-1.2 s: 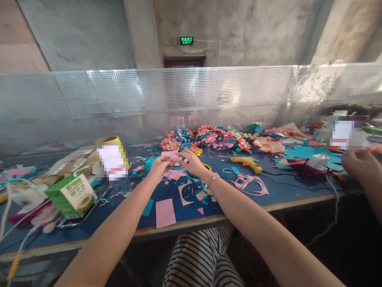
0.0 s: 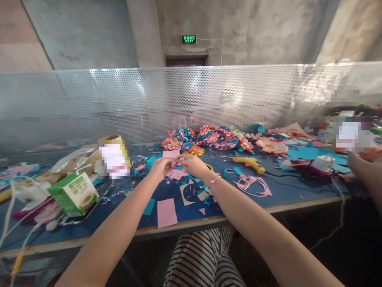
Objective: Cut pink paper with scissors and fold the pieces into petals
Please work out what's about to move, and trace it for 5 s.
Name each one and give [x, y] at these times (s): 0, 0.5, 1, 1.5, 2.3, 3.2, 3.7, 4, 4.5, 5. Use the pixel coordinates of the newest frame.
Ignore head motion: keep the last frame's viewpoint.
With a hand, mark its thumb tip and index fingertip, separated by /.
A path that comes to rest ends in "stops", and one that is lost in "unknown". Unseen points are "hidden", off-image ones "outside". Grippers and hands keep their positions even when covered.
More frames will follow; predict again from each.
left hand: [174, 161]/[174, 160] [176, 158]/[175, 159] [177, 158]/[175, 158] [178, 158]/[177, 161] [179, 163]/[177, 163] [180, 161]/[177, 162] [182, 161]/[180, 163] [181, 163]/[180, 164] [179, 165]/[181, 165] [181, 161]/[179, 164]
right hand: [181, 163]/[173, 161] [181, 159]/[178, 156] [178, 159]/[179, 161] [180, 159]/[180, 161] [186, 161]/[179, 157] [182, 160]/[182, 160] [183, 159]/[183, 160] [182, 159]/[183, 158] [179, 160]/[180, 161] [181, 156]/[184, 158]

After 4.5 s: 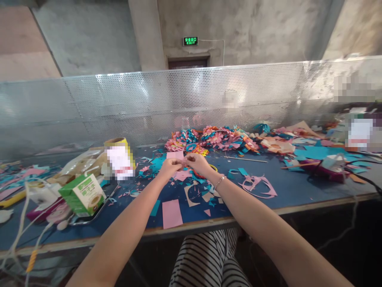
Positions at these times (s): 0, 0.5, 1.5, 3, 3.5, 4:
left hand: [184, 166]/[185, 165] [185, 162]/[184, 165] [185, 161]/[182, 166] [181, 163]/[182, 160] [182, 160]/[179, 158] [182, 159]/[179, 158]

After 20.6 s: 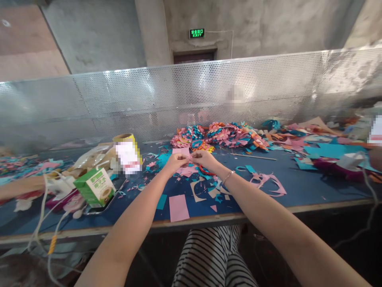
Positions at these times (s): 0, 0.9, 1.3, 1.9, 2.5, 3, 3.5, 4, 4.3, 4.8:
left hand: [192, 159]/[188, 161] [190, 157]/[189, 159] [190, 157]/[189, 160] [193, 159]/[190, 161] [194, 158]/[190, 161] [191, 156]/[188, 159] [191, 157]/[189, 158] [189, 163]/[185, 164] [182, 168]/[182, 167] unknown
right hand: [189, 160]/[190, 158] [190, 158]/[190, 158] [190, 159]/[191, 159] [192, 158]/[192, 158] [191, 156]/[191, 157] [191, 157]/[192, 159] [190, 158]/[192, 159] [196, 161]/[191, 161] [184, 159]/[178, 156] unknown

